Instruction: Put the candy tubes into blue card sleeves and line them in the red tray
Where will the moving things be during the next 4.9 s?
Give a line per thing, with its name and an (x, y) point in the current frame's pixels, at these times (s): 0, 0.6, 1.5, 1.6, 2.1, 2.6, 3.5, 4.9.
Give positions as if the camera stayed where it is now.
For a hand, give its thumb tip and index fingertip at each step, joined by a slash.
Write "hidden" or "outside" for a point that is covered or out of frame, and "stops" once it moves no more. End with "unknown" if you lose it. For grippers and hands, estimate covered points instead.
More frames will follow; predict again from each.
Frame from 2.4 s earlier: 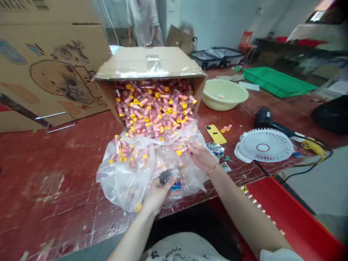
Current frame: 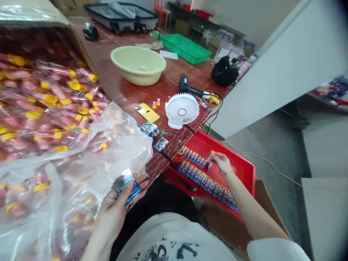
stack of blue card sleeves: (127, 188) (131, 186) (66, 217) (54, 222) (84, 212) (86, 210) (90, 199) (113, 200)
pink candy tube with yellow cap: (209, 161) (211, 168) hidden hidden hidden (198, 191) stops
pink candy tube with yellow cap: hidden hidden hidden hidden (89, 164) (93, 185) (112, 187) hidden
left hand: (133, 182)/(133, 174) (141, 182)/(136, 174) (40, 208)/(43, 187) (53, 212)/(60, 189) (96, 206)/(99, 203) (92, 199)/(107, 187) (106, 193)/(111, 182) (123, 192)/(126, 188)
right hand: (208, 153)/(213, 154) (211, 161)/(211, 165) unknown

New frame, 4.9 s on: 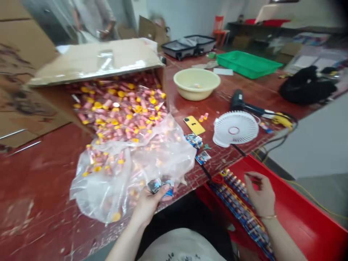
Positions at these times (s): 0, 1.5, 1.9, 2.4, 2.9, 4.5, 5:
stack of blue card sleeves: (162, 188) (145, 184) (147, 185) (146, 181) (147, 183) (175, 184) (136, 190)
pink candy tube with yellow cap: hidden (153, 167) (156, 155) (156, 175) (162, 176) hidden hidden
left hand: (171, 185)/(170, 183) (151, 179)/(156, 178) (156, 185)/(156, 179) (152, 173)/(159, 171) (158, 180)/(162, 178) (188, 183)/(180, 176) (144, 188)/(147, 186)
right hand: (245, 179)/(249, 176) (150, 164)/(157, 158) (154, 159)/(156, 152) (148, 201)/(153, 168) (155, 194)/(158, 171) unknown

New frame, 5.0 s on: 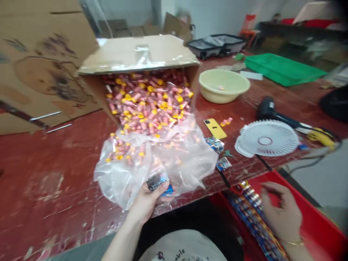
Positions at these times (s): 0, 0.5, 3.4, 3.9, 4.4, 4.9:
stack of blue card sleeves: (160, 184) (138, 182) hidden (224, 199) (203, 190) (205, 193)
pink candy tube with yellow cap: hidden (148, 134) hidden (313, 258) stops
pink candy tube with yellow cap: hidden hidden hidden (238, 198) (233, 178) (222, 179)
left hand: (170, 183)/(169, 181) (147, 179)/(148, 178) unknown
right hand: (263, 191)/(265, 186) (151, 138)/(153, 131) unknown

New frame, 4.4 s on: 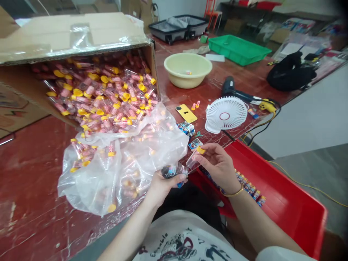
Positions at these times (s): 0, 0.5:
pink candy tube with yellow cap: (195, 156) (186, 159)
right hand: (198, 159)/(202, 150) (189, 160)/(191, 155)

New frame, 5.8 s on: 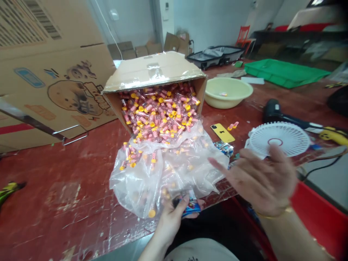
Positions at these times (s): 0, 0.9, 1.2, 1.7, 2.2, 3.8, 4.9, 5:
stack of blue card sleeves: (187, 204) (175, 181) (176, 186) (189, 190) (196, 183) hidden (185, 183) (186, 183)
pink candy tube with yellow cap: hidden hidden (178, 139) (203, 166) (210, 180) outside hidden hidden
pink candy tube with yellow cap: hidden hidden hidden hidden hidden hidden (194, 146) (197, 154)
left hand: (190, 195)/(196, 198) (182, 174)/(183, 175) (188, 183)/(184, 182) (202, 186)/(198, 184) (209, 181)/(207, 177) unknown
right hand: (259, 146)/(254, 173) (168, 139)/(168, 135) (178, 140)/(176, 135) (205, 168)/(205, 164) (204, 197)/(208, 172) outside (193, 150)/(195, 139) (198, 157)/(200, 148)

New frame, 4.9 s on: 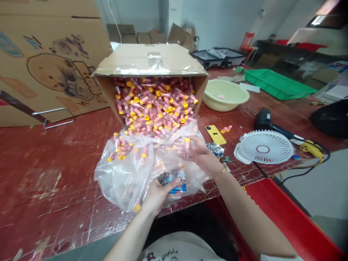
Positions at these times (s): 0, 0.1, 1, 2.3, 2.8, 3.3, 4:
stack of blue card sleeves: (173, 181) (174, 180) (178, 181) (200, 185) (203, 188) (206, 190) (165, 186)
pink candy tube with yellow cap: (187, 145) (189, 154) (187, 175) (286, 208) (301, 246) outside hidden
left hand: (181, 178)/(179, 177) (183, 179)/(180, 177) (188, 175)/(189, 175) (215, 189)/(207, 178) unknown
right hand: (186, 148)/(189, 138) (190, 157)/(193, 147) (189, 186)/(189, 167) (290, 208)/(294, 208) unknown

